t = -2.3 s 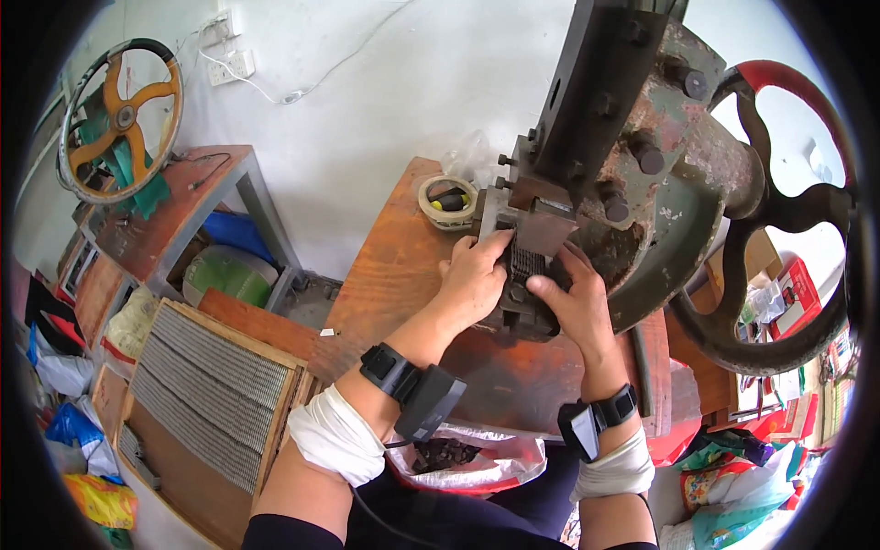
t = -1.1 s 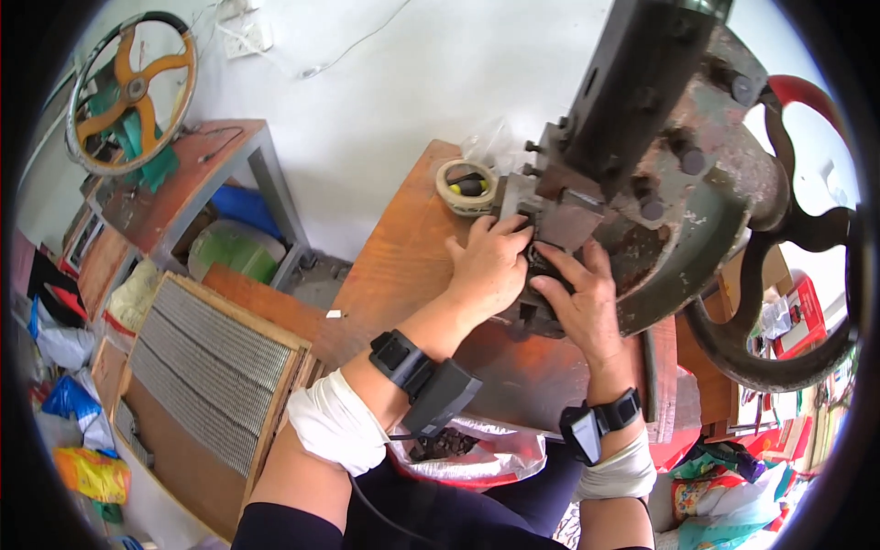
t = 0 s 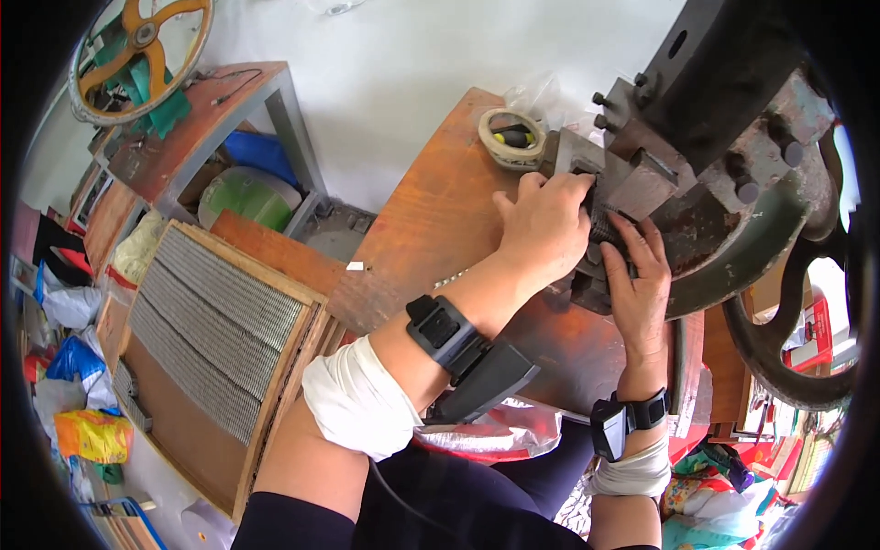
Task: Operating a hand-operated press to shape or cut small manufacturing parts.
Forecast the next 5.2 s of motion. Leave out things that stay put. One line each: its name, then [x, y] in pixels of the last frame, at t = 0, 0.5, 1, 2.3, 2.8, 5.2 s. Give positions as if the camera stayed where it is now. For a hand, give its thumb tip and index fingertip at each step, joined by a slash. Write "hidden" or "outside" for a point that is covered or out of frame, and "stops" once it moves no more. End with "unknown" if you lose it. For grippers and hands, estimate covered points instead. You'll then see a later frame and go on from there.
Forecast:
stack of ridged metal parts: [600, 223] [603, 222] [604, 220] [591, 219] [592, 218] [569, 196]
left hand: [576, 208]/[585, 187] [583, 172]/[574, 164] [576, 197]/[584, 190] [573, 214]/[583, 194] [570, 218]/[577, 195] [584, 231]/[557, 207]
right hand: [610, 249]/[618, 218] [607, 247]/[615, 217] [605, 250]/[616, 218] [591, 242]/[603, 214] [589, 244]/[603, 213] unknown

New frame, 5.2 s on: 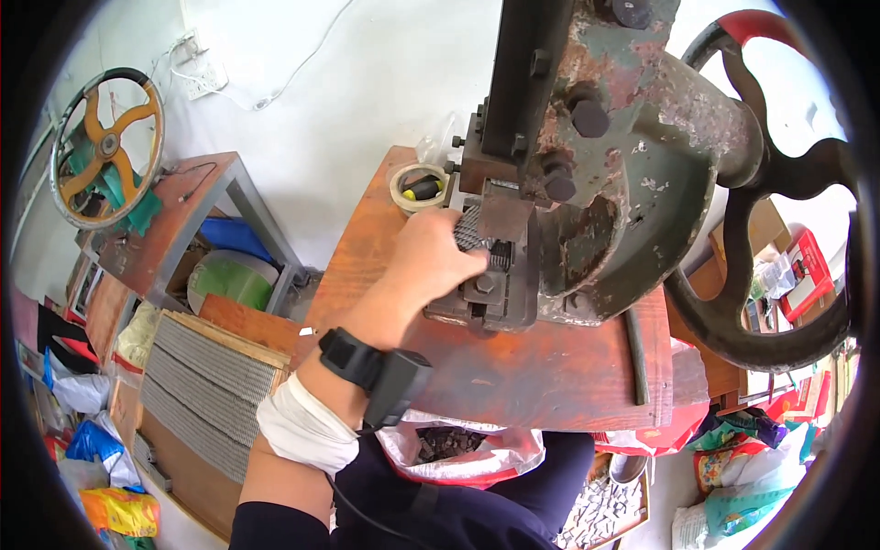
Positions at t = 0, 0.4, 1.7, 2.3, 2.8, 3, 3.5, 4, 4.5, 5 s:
stack of ridged metal parts: [469, 230] [396, 309] [390, 442] hidden hidden hidden hidden hidden hidden hidden
short strip of metal parts: hidden hidden [396, 326] [396, 326] [385, 337] [339, 387] [243, 492] [337, 397] [452, 364] [474, 358]
small stack of ridged metal parts: [158, 477] [158, 477] [158, 477] [158, 477] [158, 477] [158, 477] [158, 477] [167, 477] [175, 477] [213, 496]
left hand: [488, 258]/[463, 242] [414, 326]/[400, 313] [366, 418]/[410, 431] [421, 419]/[413, 411] [395, 336]/[392, 326] [237, 419]/[223, 403] [271, 484]/[253, 462] [174, 489]/[167, 468] [175, 486]/[171, 474] [228, 509]/[215, 494]

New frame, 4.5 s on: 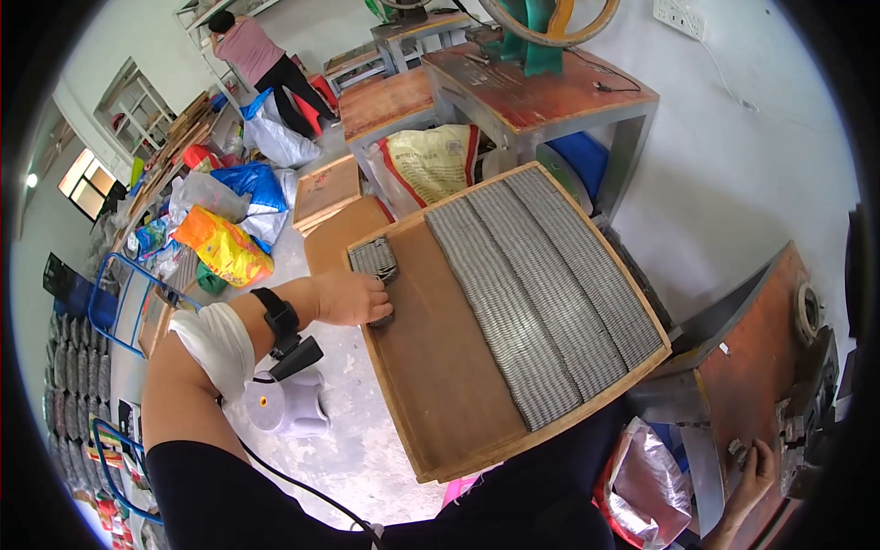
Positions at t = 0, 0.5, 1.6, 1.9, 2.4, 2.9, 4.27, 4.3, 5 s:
short strip of metal parts: [737, 450] [744, 455] [747, 456] [747, 456] [740, 459] [757, 466] hidden hidden [755, 491]
small stack of ridged metal parts: [382, 316] [436, 384] [453, 455] stops
block of ridged metal parts: [373, 257] [373, 257] [376, 259] [392, 299] [442, 409] [435, 396] [440, 389] [432, 388] [749, 444]
left hand: [365, 320]/[376, 307] [428, 401]/[428, 377] [393, 276]/[368, 240] [404, 323]/[382, 277] [441, 420]/[433, 374] [426, 408]/[433, 372] [430, 404]/[440, 374] [419, 404]/[427, 376] [732, 447]/[746, 427]
right hand: [755, 450]/[756, 441] [760, 456]/[761, 447] [761, 457]/[762, 447] [761, 457]/[762, 448] [759, 464]/[760, 453] [766, 464]/[769, 454] [760, 481]/[765, 472] [756, 478]/[762, 468] [743, 497]/[752, 488]

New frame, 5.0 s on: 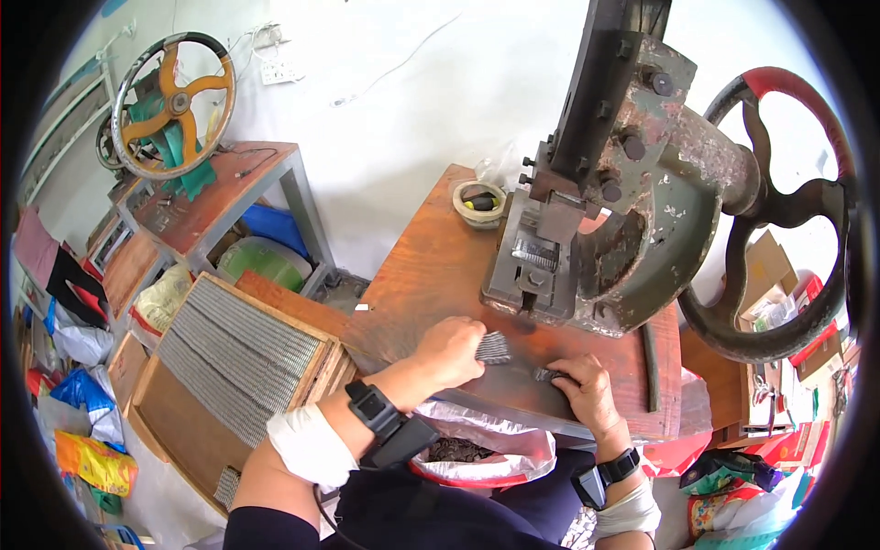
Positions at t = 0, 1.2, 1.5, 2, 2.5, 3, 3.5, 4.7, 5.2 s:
block of ridged metal parts: [491, 348] [485, 345] [503, 348] [507, 342] [508, 345] [476, 282] hidden [545, 260] [547, 261]
left hand: [476, 362]/[476, 338] [475, 368]/[480, 333] [493, 372]/[497, 331] [496, 360]/[498, 326] [494, 359]/[496, 340] [481, 295]/[469, 289] [563, 257]/[536, 246] [524, 255]/[532, 234] [526, 251]/[533, 232]
right hand: [556, 382]/[553, 370] [496, 367]/[498, 320] [511, 360]/[510, 326] [502, 375]/[523, 322] [540, 366]/[553, 339] [540, 381]/[550, 362] [533, 384]/[541, 367] [554, 288]/[571, 260] [541, 285]/[556, 250]

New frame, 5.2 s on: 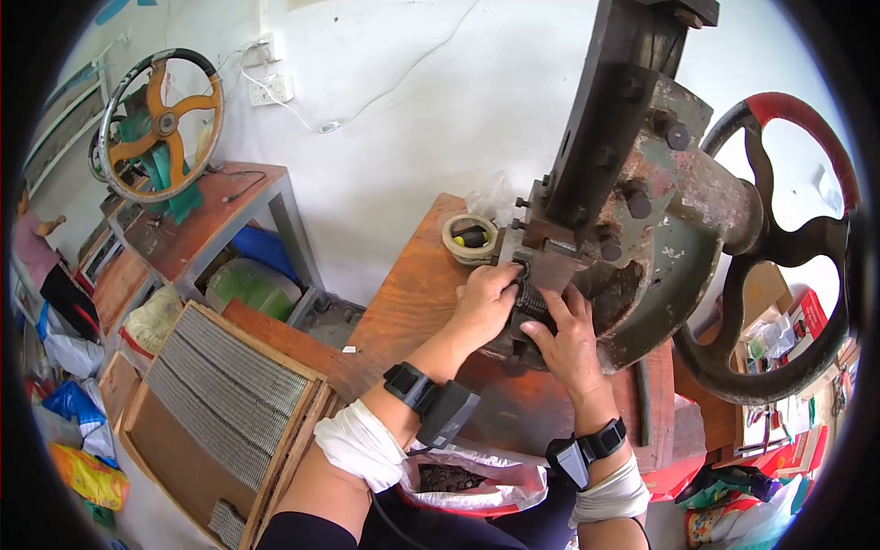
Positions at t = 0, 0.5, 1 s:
left hand: [512, 287]/[519, 266] [532, 302]/[536, 281] [518, 283]/[529, 267]
right hand: [528, 324]/[544, 288] [552, 322]/[576, 287] [531, 295]/[552, 261]

